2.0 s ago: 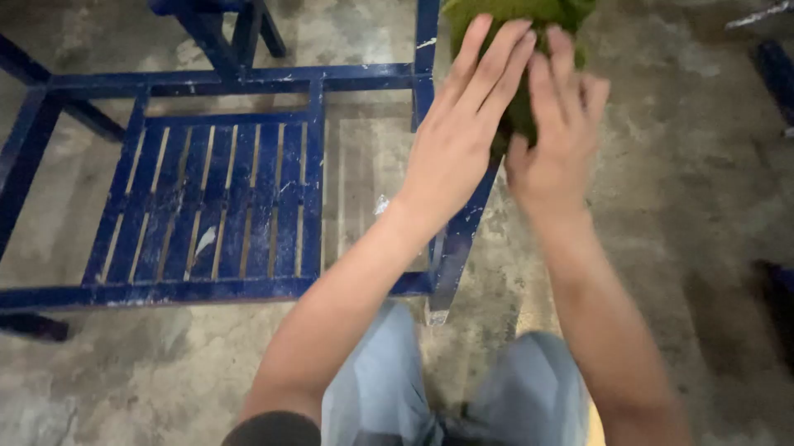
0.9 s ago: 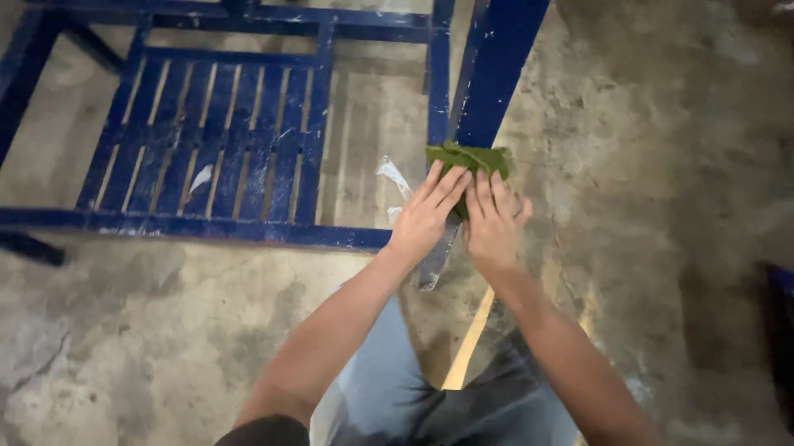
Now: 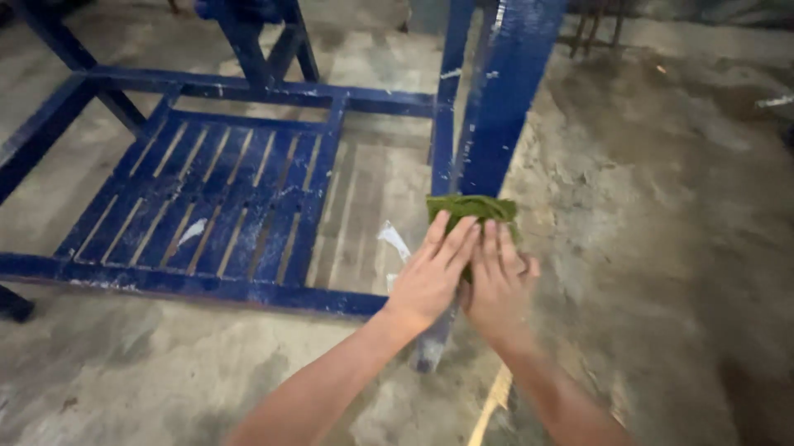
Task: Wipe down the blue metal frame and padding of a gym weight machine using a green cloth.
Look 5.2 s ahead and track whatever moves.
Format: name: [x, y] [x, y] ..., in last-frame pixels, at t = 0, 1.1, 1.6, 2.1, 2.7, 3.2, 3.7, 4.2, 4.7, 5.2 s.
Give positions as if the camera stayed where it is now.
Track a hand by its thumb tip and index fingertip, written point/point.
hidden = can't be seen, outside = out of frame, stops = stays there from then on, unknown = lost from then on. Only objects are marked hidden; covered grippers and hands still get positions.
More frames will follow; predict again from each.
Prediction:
green cloth: [473, 223] [479, 247] [485, 234] [484, 246] [484, 263] [480, 267] [457, 318] [455, 322] [459, 309] [443, 347]
left hand: [456, 269]/[477, 225] [463, 294]/[482, 258] [464, 282]/[488, 247] [465, 293]/[486, 258] [461, 307]/[485, 276] [464, 312]/[484, 282] [437, 351]/[457, 322] [438, 354]/[454, 325] [443, 345]/[456, 313] [427, 377]/[435, 351]
right hand: [465, 270]/[479, 232] [475, 286]/[488, 255] [479, 284]/[494, 242] [478, 293]/[492, 256] [490, 306]/[488, 273] [480, 313]/[480, 281] [473, 348]/[460, 329] [470, 350]/[462, 332] [474, 339]/[465, 323] [449, 374]/[444, 361]

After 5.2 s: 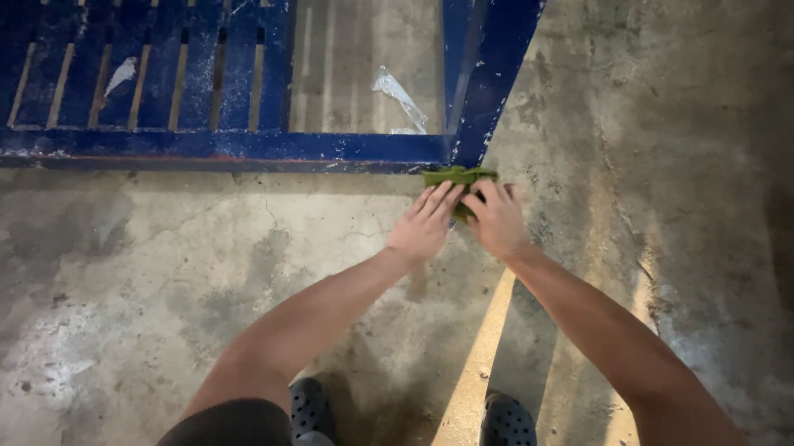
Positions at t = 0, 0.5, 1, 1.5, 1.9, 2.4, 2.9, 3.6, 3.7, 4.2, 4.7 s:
green cloth: [462, 187] [465, 162] [468, 176] [461, 207] [468, 184] [470, 175] [450, 215] [451, 223] [448, 227] [469, 170] [521, 105]
left hand: [443, 224]/[452, 194] [448, 203]/[458, 167] [447, 214]/[457, 181] [439, 237]/[456, 206] [447, 227]/[456, 192] [448, 224]/[457, 190] [428, 251]/[432, 232] [430, 254]/[434, 239] [429, 257]/[437, 236] [455, 214]/[455, 181] [514, 150]/[528, 103]
right hand: [470, 217]/[464, 202] [476, 196]/[469, 177] [474, 209]/[468, 190] [463, 231]/[459, 216] [473, 217]/[470, 199] [472, 209]/[469, 191] [459, 233]/[451, 219] [459, 236]/[451, 226] [457, 239]/[449, 230] [474, 199]/[471, 180] [547, 147]/[548, 110]

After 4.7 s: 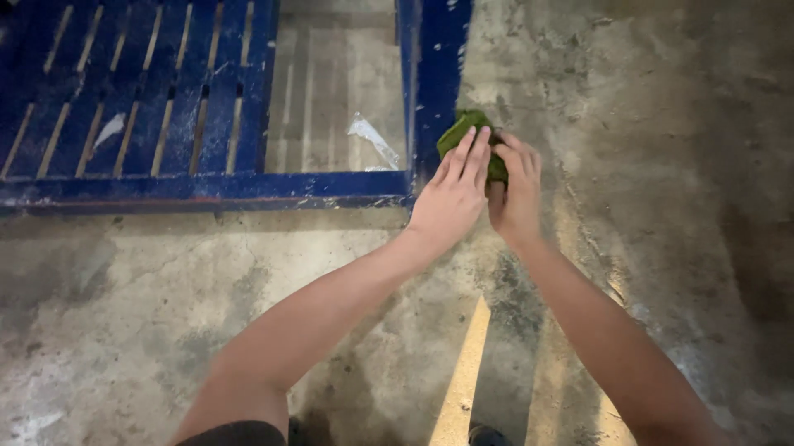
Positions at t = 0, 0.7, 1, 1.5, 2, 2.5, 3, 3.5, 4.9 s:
green cloth: [474, 145] [549, 88] [555, 58] [604, 67] outside outside outside [501, 48] [442, 58]
left hand: [472, 185]/[480, 143] [523, 107]/[523, 56] [526, 50]/[530, 3] [582, 45]/[582, 1] outside [511, 2]/outside outside [475, 62]/[437, 43] [415, 59]/[404, 66]
right hand: [502, 181]/[497, 149] [578, 92]/[562, 33] [584, 60]/outside [641, 63]/outside outside outside outside [513, 28]/[474, 9] [434, 28]/[414, 48]

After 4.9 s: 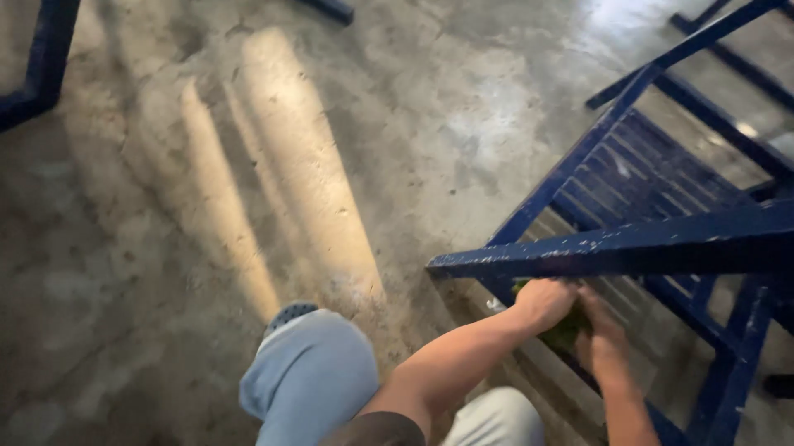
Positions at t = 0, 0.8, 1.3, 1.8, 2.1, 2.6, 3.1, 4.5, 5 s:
green cloth: [558, 320] [536, 310] [549, 322] [550, 318] [537, 298] [567, 322] [594, 351] [612, 367] [627, 372]
left hand: [568, 296]/[567, 294] [533, 337]/[545, 312] [534, 329]/[540, 305] [541, 344]/[551, 320] [521, 316]/[534, 292] [552, 344]/[573, 320] [577, 367]/[600, 345] [593, 390]/[617, 373] [603, 395]/[631, 382]
right hand: [582, 324]/[575, 293] [531, 352]/[540, 319] [534, 339]/[541, 313] [546, 363]/[545, 327] [529, 326]/[534, 300] [563, 356]/[576, 326] [587, 387]/[608, 354] [603, 401]/[618, 377] [618, 401]/[629, 385]

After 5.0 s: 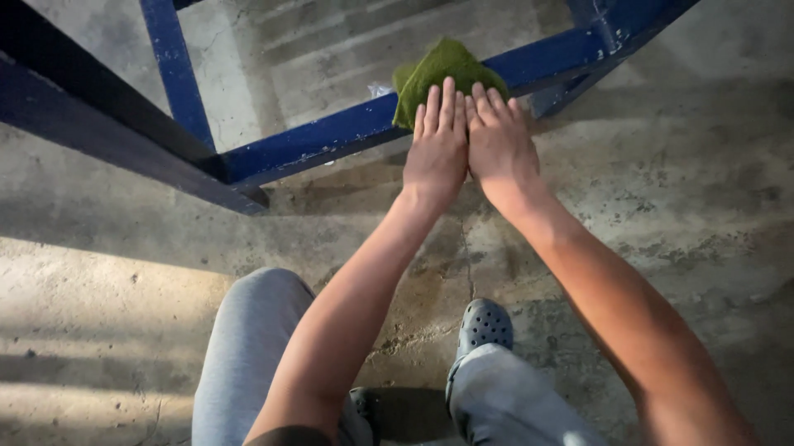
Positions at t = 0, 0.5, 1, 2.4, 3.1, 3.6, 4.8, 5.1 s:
green cloth: [449, 84] [473, 73] [491, 65] [541, 60] [550, 52] [555, 49] [493, 73] [471, 78]
left hand: [458, 136]/[461, 90] [481, 118]/[484, 76] [507, 92]/[507, 53] [543, 108]/[552, 64] [560, 99]/[563, 52] [562, 98]/[561, 57] [489, 117]/[495, 77] [465, 123]/[470, 84]
right hand: [474, 123]/[469, 91] [502, 116]/[495, 78] [521, 90]/[515, 54] [563, 102]/[562, 65] [580, 78]/[572, 49] [568, 99]/[570, 57] [507, 124]/[498, 78] [486, 140]/[479, 83]

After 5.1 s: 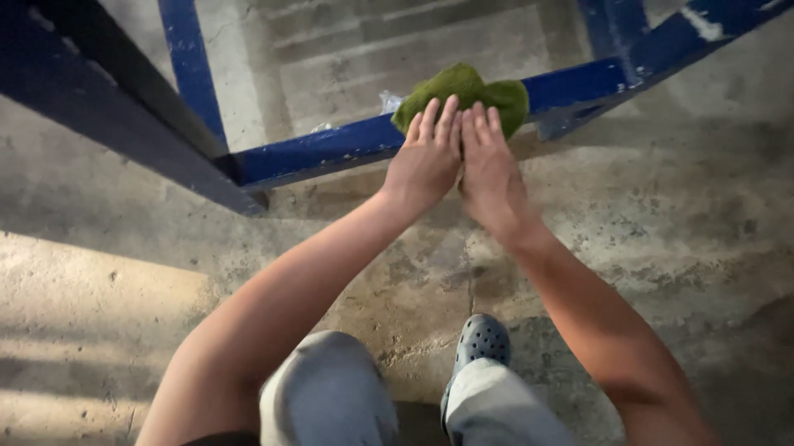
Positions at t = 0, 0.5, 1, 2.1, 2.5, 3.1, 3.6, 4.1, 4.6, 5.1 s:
green cloth: [460, 104] [363, 128] [298, 142] [319, 137] [419, 112] [605, 81] [632, 74] [616, 74] [613, 64] [620, 56]
left hand: [451, 148]/[458, 109] [360, 178]/[355, 133] [301, 188]/[285, 144] [342, 185]/[318, 133] [429, 180]/[425, 134] [617, 120]/[604, 85] [655, 105]/[641, 72] [631, 123]/[639, 71] [634, 109]/[640, 58] [642, 97]/[643, 46]
right hand: [471, 167]/[468, 109] [397, 182]/[371, 139] [327, 184]/[303, 142] [347, 172]/[328, 129] [452, 148]/[436, 116] [647, 123]/[624, 85] [662, 123]/[646, 85] [629, 111]/[628, 71] [626, 107]/[621, 69] [643, 111]/[626, 73]

